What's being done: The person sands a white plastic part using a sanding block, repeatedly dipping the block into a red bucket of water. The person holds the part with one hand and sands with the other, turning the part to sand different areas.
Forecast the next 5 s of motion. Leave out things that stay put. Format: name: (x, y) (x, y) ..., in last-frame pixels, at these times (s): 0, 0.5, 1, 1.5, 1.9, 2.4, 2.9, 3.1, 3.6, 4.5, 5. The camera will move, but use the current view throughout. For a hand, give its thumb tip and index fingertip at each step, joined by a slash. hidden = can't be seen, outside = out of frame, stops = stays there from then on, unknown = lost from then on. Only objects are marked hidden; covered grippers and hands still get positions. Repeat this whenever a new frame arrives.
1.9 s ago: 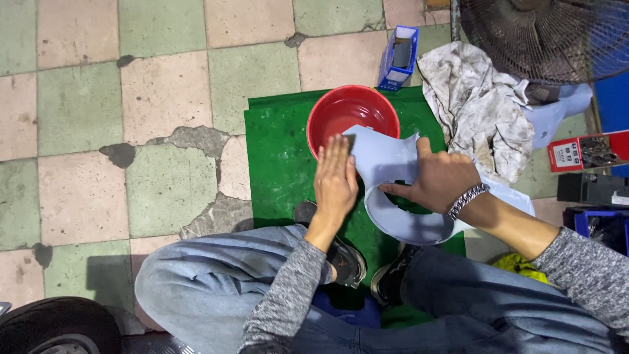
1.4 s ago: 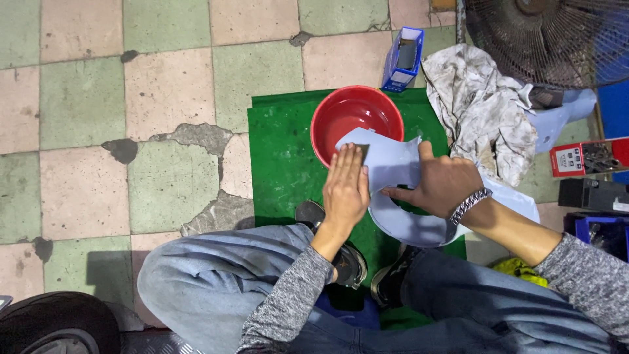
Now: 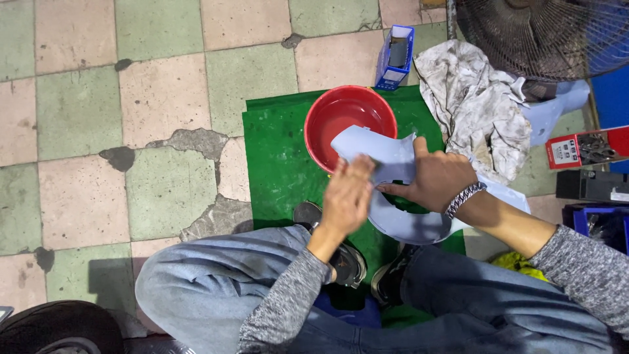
white plastic headlight cover: (395, 164) (400, 164) (391, 165) (393, 164) (394, 160) (390, 162) (396, 150) (391, 156) (398, 148) (389, 131) (387, 141)
grey sanding block: (366, 166) (374, 174) (348, 149) (346, 151) (356, 151) (345, 160) (367, 171) (338, 148) (328, 144) (360, 119) (369, 127)
left hand: (370, 182)/(373, 162) (372, 189)/(379, 168) (350, 166)/(353, 150) (352, 168)/(352, 148) (360, 172)/(363, 150) (355, 177)/(352, 154) (366, 187)/(367, 165) (343, 161)/(342, 145) (331, 145)/(330, 141) (359, 137)/(365, 123) (371, 142)/(375, 123)
right hand: (378, 193)/(421, 157) (381, 190)/(425, 157) (378, 195)/(419, 158) (379, 192)/(422, 158) (382, 185)/(423, 149) (377, 187)/(416, 150) (378, 178)/(415, 136) (378, 182)/(419, 140) (388, 175)/(430, 135) (387, 137)/(416, 132) (393, 117)/(415, 122)

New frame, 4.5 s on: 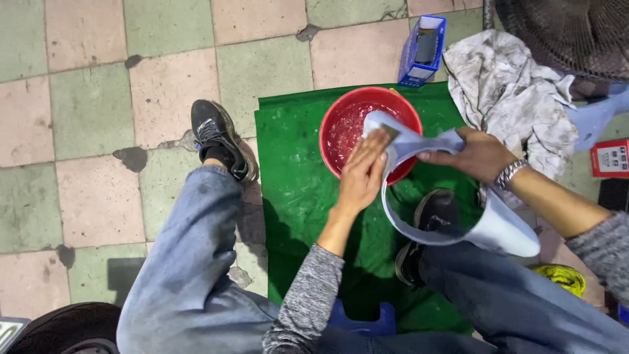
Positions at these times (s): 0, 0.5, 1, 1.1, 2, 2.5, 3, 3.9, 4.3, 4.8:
white plastic headlight cover: (418, 147) (414, 156) (407, 151) (408, 155) (400, 153) (401, 151) (398, 153) stops
grey sanding block: (385, 136) (396, 145) (393, 124) (396, 130) (385, 133) (377, 120) (381, 134) (369, 116) (371, 121) (365, 118)
left hand: (384, 157)/(391, 141) (398, 163)/(403, 142) (376, 144)/(393, 128) (379, 146)/(397, 131) (383, 159)/(393, 135) (376, 141)/(384, 121) (371, 151)/(381, 128) (371, 142)/(379, 119) stops
right hand: (416, 155)/(448, 147) (423, 132)/(448, 135) (421, 126)/(441, 130) (424, 129)/(442, 134) (410, 137)/(421, 129) (418, 133)/(428, 129) (418, 135)/(424, 129) (420, 139)/(423, 132) (423, 142)/(424, 132) (423, 143)/(425, 132)

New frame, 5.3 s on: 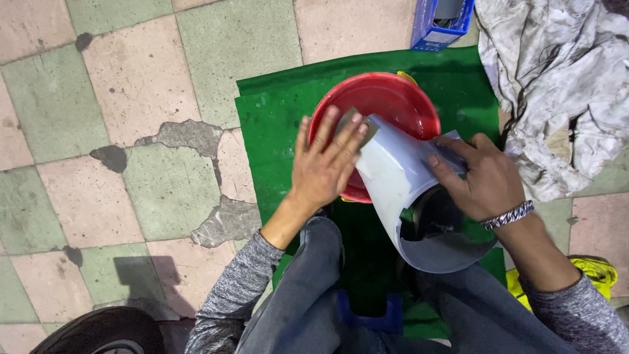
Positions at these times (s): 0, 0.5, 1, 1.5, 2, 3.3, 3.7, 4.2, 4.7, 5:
grey sanding block: (357, 128) (360, 137) (374, 145) (381, 150) (381, 146) (360, 127) (380, 147) stops
left hand: (362, 163)/(375, 137) (364, 167)/(374, 143) (367, 170)/(379, 144) (373, 172)/(387, 145) (372, 167)/(388, 140) (362, 160)/(376, 133) (371, 170)/(388, 142) (371, 169)/(385, 141) stops

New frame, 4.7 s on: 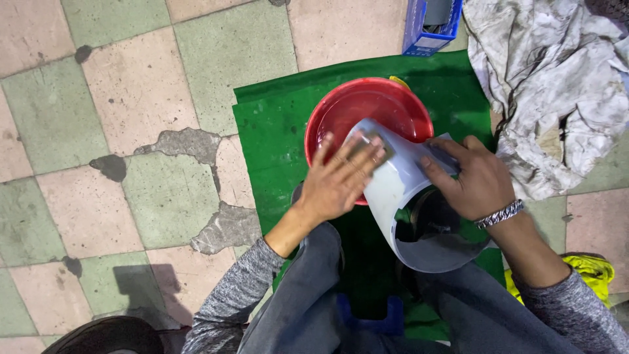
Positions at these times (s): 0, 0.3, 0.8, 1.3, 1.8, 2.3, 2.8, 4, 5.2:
grey sanding block: (374, 148) (375, 149) (378, 150) (375, 145) (372, 148) (363, 136) (356, 130) (353, 133) (353, 138)
left hand: (368, 172)/(378, 146) (368, 174)/(379, 146) (370, 172)/(382, 145) (370, 168)/(377, 141) (367, 171)/(376, 144) (366, 168)/(374, 139) (360, 162)/(366, 131) (359, 168)/(363, 137) (360, 174)/(368, 145)

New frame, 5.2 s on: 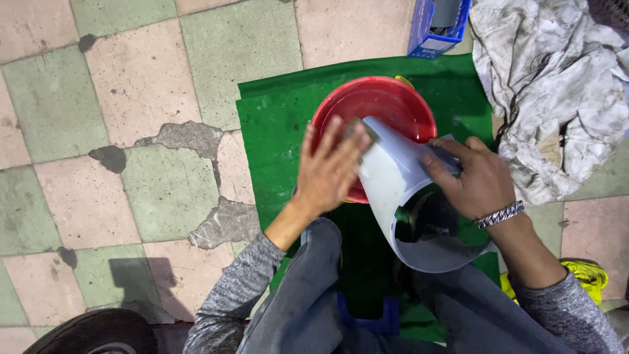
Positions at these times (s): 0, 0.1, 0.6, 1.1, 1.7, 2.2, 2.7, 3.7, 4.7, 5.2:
white plastic headlight cover: (398, 174) (398, 176) (398, 175) (396, 173) (395, 180) (390, 183) (389, 177) stops
grey sanding block: (358, 136) (372, 154) (361, 140) (335, 130) (332, 141) (340, 139) (334, 134) (333, 138) stops
left hand: (363, 172)/(373, 143) (367, 176)/(379, 150) (379, 142)/(359, 114) (351, 131)/(335, 122) (356, 135)/(345, 135) (356, 134)/(345, 134) (348, 129)/(339, 131) (348, 136)/(340, 136) (349, 137)/(339, 140) (343, 134)/(333, 140)
right hand: (427, 161)/(434, 140) (428, 161)/(433, 140) (427, 162)/(432, 140) (427, 163)/(433, 140) (428, 166)/(428, 146) (390, 204)/(415, 148) (374, 261)/(408, 173) (382, 254)/(399, 173) (382, 250)/(401, 172) (380, 243)/(397, 168)

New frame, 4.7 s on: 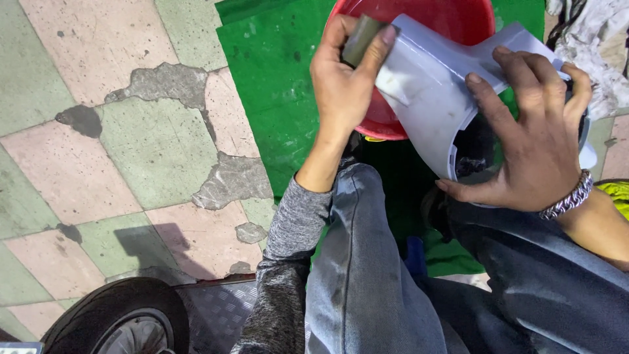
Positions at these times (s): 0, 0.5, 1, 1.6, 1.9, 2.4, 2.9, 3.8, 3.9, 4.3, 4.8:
left hand: (395, 33)/(377, 42) (384, 31)/(367, 45) (384, 32)/(366, 47) (383, 28)/(367, 42) (388, 29)/(369, 46) (383, 29)/(365, 44) (383, 32)/(365, 46) (377, 31)/(360, 46) stops
right hand: (438, 188)/(471, 78) (435, 180)/(467, 74) (434, 180)/(466, 73) (434, 179)/(463, 72) (434, 178)/(463, 73) (433, 178)/(462, 72) stops

